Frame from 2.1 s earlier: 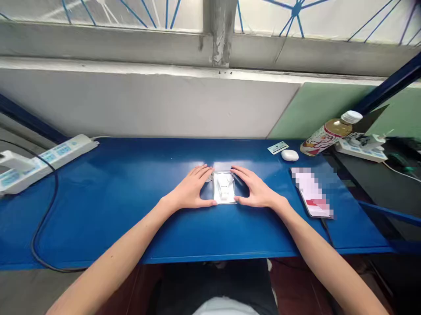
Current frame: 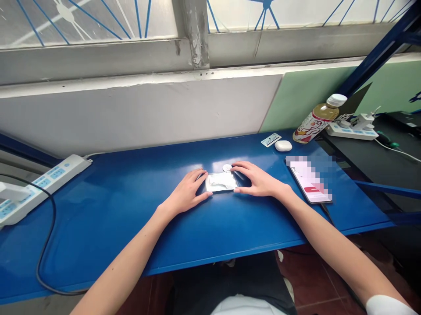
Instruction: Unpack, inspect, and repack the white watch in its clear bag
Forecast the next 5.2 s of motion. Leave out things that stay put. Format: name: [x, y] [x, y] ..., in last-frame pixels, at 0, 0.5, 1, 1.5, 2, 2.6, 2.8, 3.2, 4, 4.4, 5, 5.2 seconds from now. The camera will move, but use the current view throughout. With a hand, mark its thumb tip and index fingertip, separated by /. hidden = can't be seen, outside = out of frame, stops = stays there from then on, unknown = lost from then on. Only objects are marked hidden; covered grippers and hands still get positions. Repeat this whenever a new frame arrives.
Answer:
left hand: [210, 193]/[210, 174] [210, 190]/[209, 169] [211, 190]/[212, 172] [215, 200]/[212, 176] [214, 199]/[209, 176] [214, 198]/[210, 176] [214, 197]/[210, 176] [214, 196]/[211, 177] [214, 196]/[212, 179] [211, 196]/[211, 178] stops
right hand: [235, 192]/[229, 171] [236, 179]/[228, 175] [233, 179]/[228, 169] [232, 194]/[226, 171] [234, 198]/[228, 172] [228, 188]/[224, 177] [232, 183]/[222, 177] [236, 182]/[222, 178] [235, 179]/[222, 174] [238, 180]/[225, 178] [233, 183]/[227, 177] [232, 187]/[226, 176]

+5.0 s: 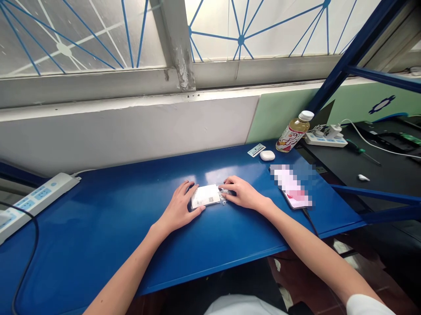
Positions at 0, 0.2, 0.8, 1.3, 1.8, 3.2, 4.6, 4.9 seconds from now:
white wristwatch: hidden hidden hidden [220, 192] [221, 181] [216, 190] [211, 181] [211, 182]
left hand: [202, 207]/[199, 186] [203, 205]/[199, 187] [203, 206]/[201, 189] [202, 207]/[198, 187] [196, 205]/[192, 188] [214, 201]/[220, 200] [216, 197]/[222, 203] [221, 202]/[227, 207]
right hand: [223, 195]/[218, 189] [222, 198]/[216, 188] [224, 196]/[220, 192] [222, 200]/[217, 190] [234, 181]/[229, 173] [212, 169]/[208, 180] [218, 169]/[203, 174] [210, 184]/[199, 177]

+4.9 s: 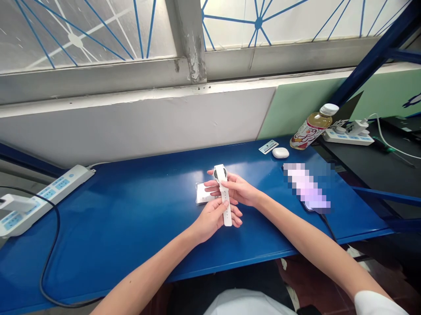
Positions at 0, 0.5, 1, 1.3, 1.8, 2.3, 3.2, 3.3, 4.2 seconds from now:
white wristwatch: [221, 179] [231, 173] [227, 181] [227, 183] [219, 193] [222, 184] [225, 186] [225, 184] [223, 182]
left hand: [231, 200]/[237, 205] [239, 218]/[248, 208] [232, 206]/[236, 190] [233, 203]/[229, 187] [233, 201]/[234, 199] [228, 198]/[233, 200] [233, 202]/[239, 210] [231, 199]/[238, 207] [228, 195]/[235, 202]
right hand: [221, 181]/[209, 173] [232, 164]/[221, 163] [231, 174]/[228, 170] [227, 176]/[221, 169] [220, 187]/[217, 184] [223, 177]/[221, 178] [227, 168]/[215, 183] [229, 165]/[213, 180] [231, 167]/[213, 173]

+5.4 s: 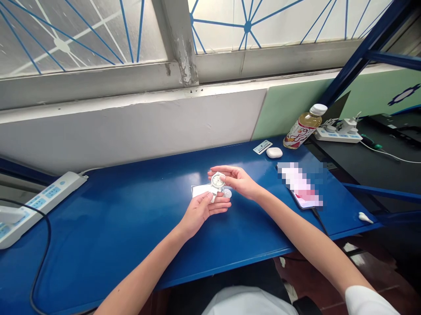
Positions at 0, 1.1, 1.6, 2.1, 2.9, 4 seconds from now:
clear plastic bag with white card: [203, 192] [210, 195] [212, 195] [212, 193] [213, 194] [217, 193]
white wristwatch: [217, 182] [218, 189] [227, 187] [225, 190] [220, 190] [220, 193]
left hand: [215, 192]/[224, 194] [217, 202]/[215, 185] [216, 203]/[214, 185] [216, 201]/[215, 186] [216, 201]/[214, 186] [216, 202]/[218, 186]
right hand: [219, 178]/[212, 169] [229, 193]/[221, 188] [240, 187]/[232, 186] [232, 190]/[226, 187] [228, 191]/[224, 193] [232, 190]/[228, 192]

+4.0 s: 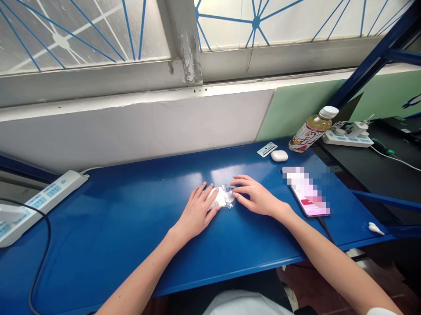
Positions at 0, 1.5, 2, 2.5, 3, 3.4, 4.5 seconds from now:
left hand: [219, 207]/[220, 190] [219, 207]/[220, 192] [219, 208]/[221, 192] [218, 209]/[220, 191] [217, 207]/[219, 189] [213, 203]/[218, 187] [210, 194]/[209, 184]
right hand: [235, 195]/[231, 196] [226, 206]/[219, 196] [228, 207]/[219, 194] [221, 208]/[216, 197] [234, 188]/[221, 182] [233, 191]/[230, 189] [229, 188]/[226, 186]

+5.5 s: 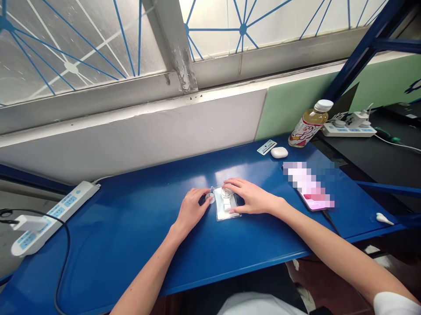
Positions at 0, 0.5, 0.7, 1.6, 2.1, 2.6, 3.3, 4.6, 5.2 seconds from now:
left hand: [210, 197]/[213, 193] [210, 196]/[212, 192] [215, 201]/[212, 185] [224, 217]/[218, 186] [226, 218]/[218, 184] [220, 212]/[215, 184] [216, 212]/[215, 187] [214, 202]/[209, 181] [219, 214]/[215, 188]
right hand: [231, 212]/[221, 189] [232, 211]/[222, 187] [233, 216]/[223, 184] [239, 215]/[228, 180] [240, 215]/[228, 180] [238, 205]/[231, 184] [240, 209]/[230, 180] [234, 188]/[230, 184] [240, 212]/[230, 184]

